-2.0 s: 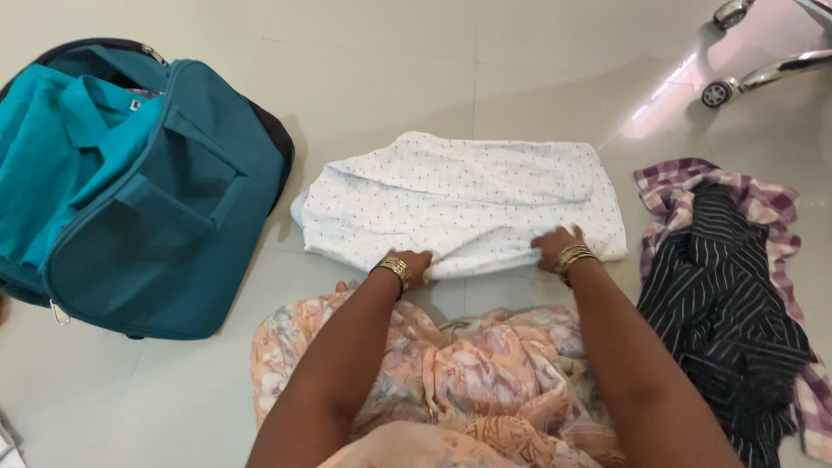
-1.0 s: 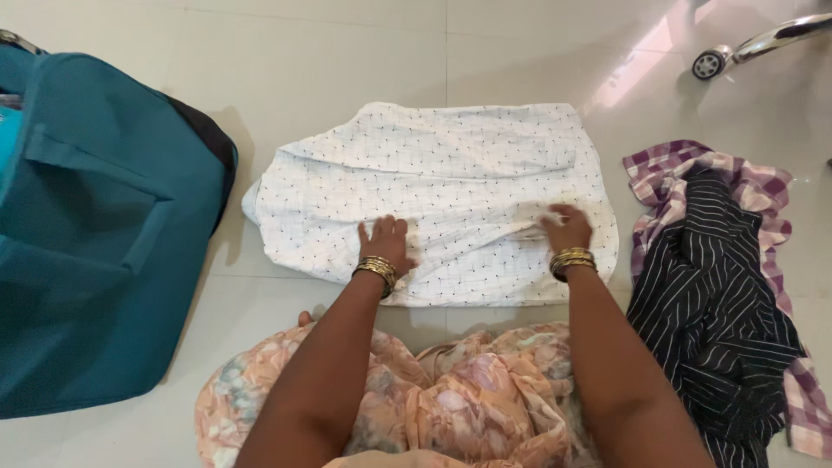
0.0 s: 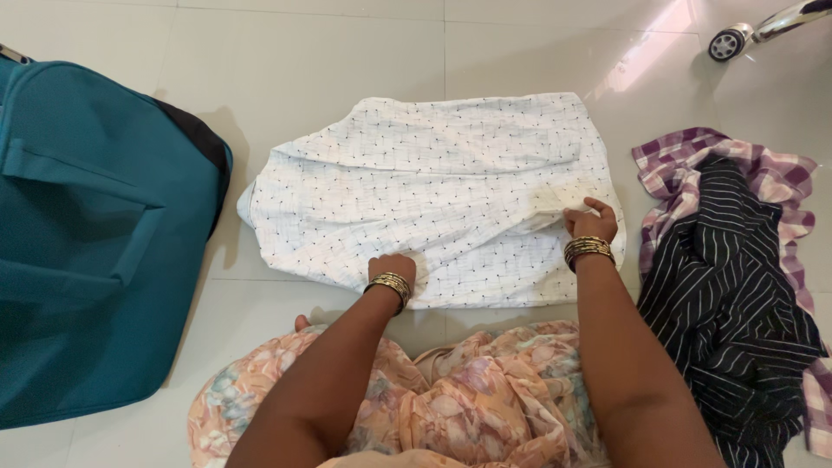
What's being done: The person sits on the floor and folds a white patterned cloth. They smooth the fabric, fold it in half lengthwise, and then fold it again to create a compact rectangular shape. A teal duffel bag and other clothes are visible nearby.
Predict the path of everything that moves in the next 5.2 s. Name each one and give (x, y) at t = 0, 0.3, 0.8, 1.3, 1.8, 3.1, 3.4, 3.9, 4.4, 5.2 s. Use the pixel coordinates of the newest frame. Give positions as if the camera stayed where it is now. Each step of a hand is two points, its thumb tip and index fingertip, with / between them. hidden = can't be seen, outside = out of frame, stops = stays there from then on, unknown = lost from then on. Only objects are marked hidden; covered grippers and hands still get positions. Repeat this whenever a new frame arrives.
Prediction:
white patterned shirt: (438, 200) (439, 200) (438, 200) (437, 200) (438, 201) (433, 184) stops
left hand: (404, 277)/(403, 276) (404, 277)/(404, 278) (405, 274)/(404, 273) (410, 278)/(410, 275) (420, 277)/(413, 267) (418, 292)/(379, 223) (417, 292)/(379, 222) (419, 278)/(387, 221) (367, 215)/(338, 190) (414, 241)/(400, 210)
right hand: (565, 212)/(586, 201) (562, 213)/(574, 208) (577, 187)/(591, 178) (568, 192)/(595, 171) (579, 217)/(602, 201) (433, 242)/(441, 208) (466, 212)/(474, 184) (453, 226)/(467, 193) (450, 221)/(463, 189) (443, 202)/(461, 170)

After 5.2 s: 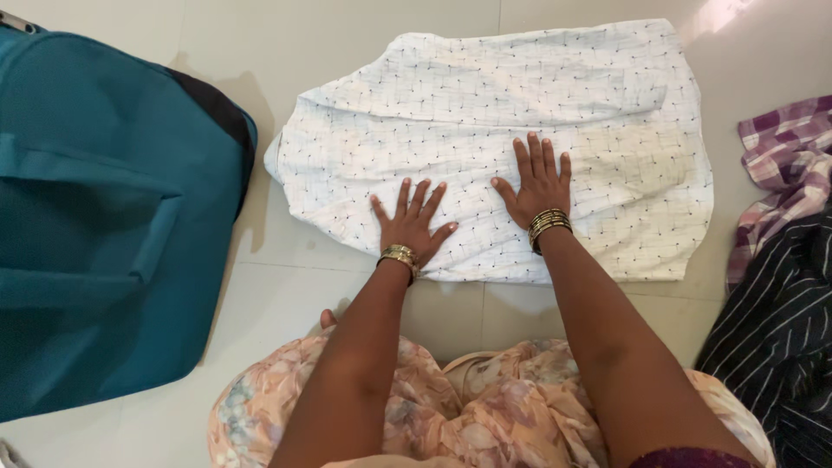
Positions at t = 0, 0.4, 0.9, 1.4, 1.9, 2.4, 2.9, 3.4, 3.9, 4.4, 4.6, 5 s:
white patterned shirt: (498, 156) (498, 156) (475, 265) (433, 267) (414, 255) (429, 244) (437, 238) (442, 220) (446, 207) (453, 211) (457, 215) (478, 209)
left hand: (458, 226)/(443, 187) (454, 224)/(440, 185) (389, 244)/(375, 224) (395, 253)/(380, 231) (396, 261)/(383, 245) (392, 273)/(387, 242) (405, 265)/(390, 237) (412, 251)/(385, 219) (414, 235)/(381, 216) (418, 247)/(404, 227) (408, 272)/(410, 266) (404, 280)/(407, 279)
right hand: (494, 179)/(519, 139) (526, 188)/(566, 153) (480, 267)/(487, 259) (438, 322)/(436, 273) (433, 322)/(423, 291) (430, 324)/(411, 298) (445, 348)/(418, 317) (451, 348)/(425, 328) (449, 347)/(426, 330) (439, 324)/(426, 303) (440, 301)/(433, 290) (485, 255)/(494, 239)

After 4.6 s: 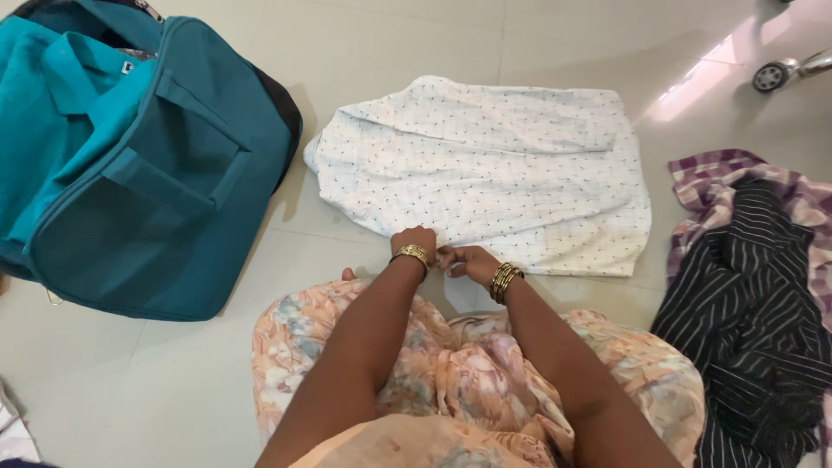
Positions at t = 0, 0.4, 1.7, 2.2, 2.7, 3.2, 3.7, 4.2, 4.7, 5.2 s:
white patterned shirt: (484, 175) (496, 178) (501, 195) (486, 194) (482, 192) (477, 193) (480, 186) (490, 178) stops
left hand: (427, 246)/(428, 244) (424, 251)/(425, 253) (360, 218)/(353, 223) (364, 222)/(349, 222) (340, 215)/(337, 217) (371, 219)/(361, 210) (396, 222)/(386, 213) (421, 265)/(427, 213) (425, 273)/(430, 212) (429, 276)/(433, 214)
right hand: (450, 273)/(445, 265) (488, 241)/(495, 232) (535, 237)/(533, 240) (532, 235)/(530, 236) (535, 236)/(533, 241) (518, 223)/(538, 216) (453, 264)/(455, 256) (421, 255)/(423, 222) (502, 219)/(516, 197) (550, 203)/(581, 185)

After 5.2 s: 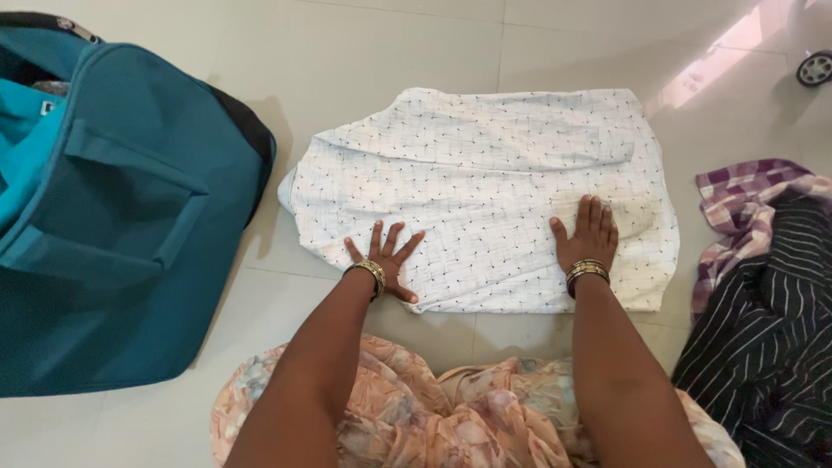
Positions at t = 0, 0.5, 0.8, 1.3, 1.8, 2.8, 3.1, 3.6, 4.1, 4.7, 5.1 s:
left hand: (416, 308)/(420, 235) (417, 288)/(420, 235) (418, 239)/(400, 203) (415, 236)/(398, 201) (412, 236)/(396, 201) (418, 237)/(403, 202) (417, 235)/(402, 200) (418, 232)/(403, 197) (414, 224)/(402, 188) (477, 299)/(483, 259) (478, 297)/(482, 256)
right hand: (552, 219)/(588, 196) (545, 245)/(586, 215) (549, 249)/(591, 218) (547, 224)/(591, 204) (420, 151)/(442, 126) (395, 138)/(423, 111) (429, 177)/(444, 143) (539, 189)/(573, 167) (544, 186)/(565, 175) (544, 191)/(562, 179) (520, 211)/(549, 185)

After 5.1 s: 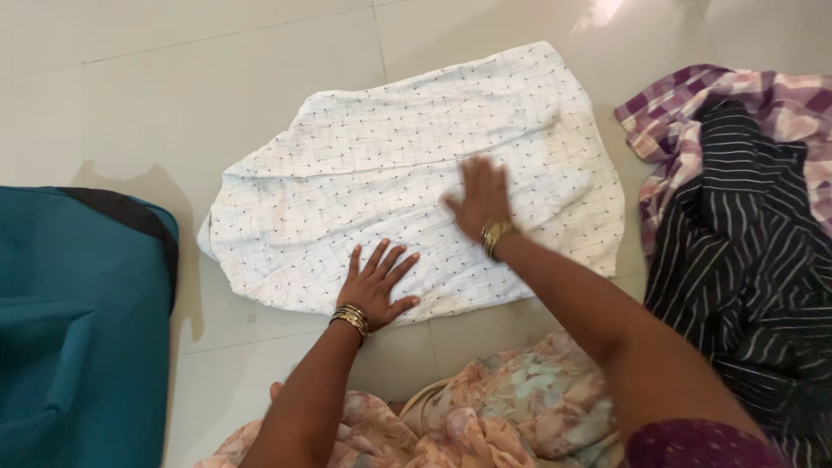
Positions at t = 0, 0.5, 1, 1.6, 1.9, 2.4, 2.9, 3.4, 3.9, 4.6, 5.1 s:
white patterned shirt: (421, 194) (421, 194) (421, 194) (400, 197) (402, 201) (408, 201) (411, 199) (413, 213) (406, 211) (414, 209) (418, 204)
left hand: (419, 300)/(415, 255) (422, 293)/(418, 249) (399, 323)/(392, 272) (362, 342)/(361, 296) (357, 335)/(364, 291) (340, 325)/(354, 294) (342, 306)/(351, 296) (344, 296)/(339, 277) (332, 275)/(325, 270) (327, 266)/(324, 266) (315, 263)/(308, 270)
right hand: (443, 193)/(465, 156) (579, 227)/(598, 184) (577, 231)/(611, 192) (612, 260)/(630, 271) (610, 268)/(630, 276) (607, 275)/(623, 281) (600, 279)/(616, 286) (638, 201)/(638, 198) (570, 188)/(588, 158) (576, 173)/(587, 168) (566, 163)/(576, 161)

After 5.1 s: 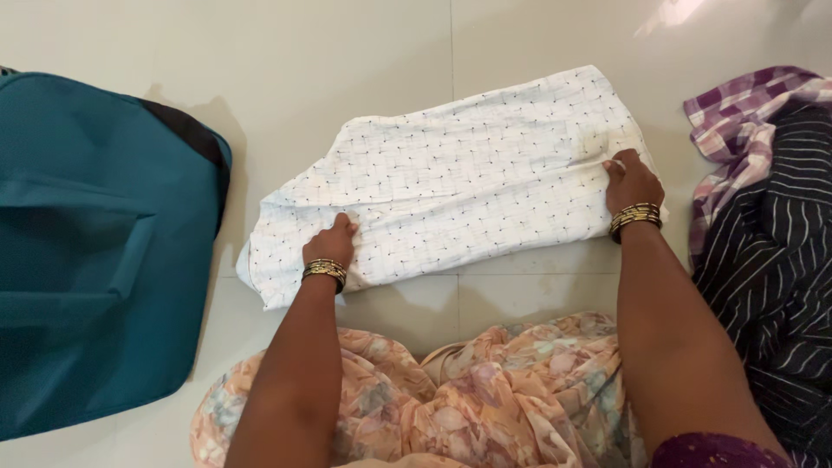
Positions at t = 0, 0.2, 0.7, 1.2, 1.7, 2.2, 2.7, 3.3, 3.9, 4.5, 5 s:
white patterned shirt: (451, 187) (444, 183) (452, 181) (440, 184) (439, 187) (439, 187) (439, 187) (458, 184) (472, 210) (466, 223) (451, 226)
left hand: (353, 224)/(344, 230) (345, 222)/(336, 229) (453, 239)/(447, 207) (451, 244)/(434, 199) (449, 240)/(431, 195) (444, 244)/(427, 197) (329, 309)/(327, 257) (365, 270)/(363, 237) (334, 200)/(333, 201) (333, 188)/(347, 220) (351, 210)/(333, 210)
right hand: (606, 163)/(615, 163) (601, 162)/(611, 164) (607, 159)/(618, 162) (614, 154)/(626, 159) (449, 244)/(444, 206) (547, 208)/(565, 171) (590, 279)/(607, 230) (567, 287)/(555, 255) (486, 170)/(496, 153) (445, 194)/(444, 187) (539, 193)/(532, 181)

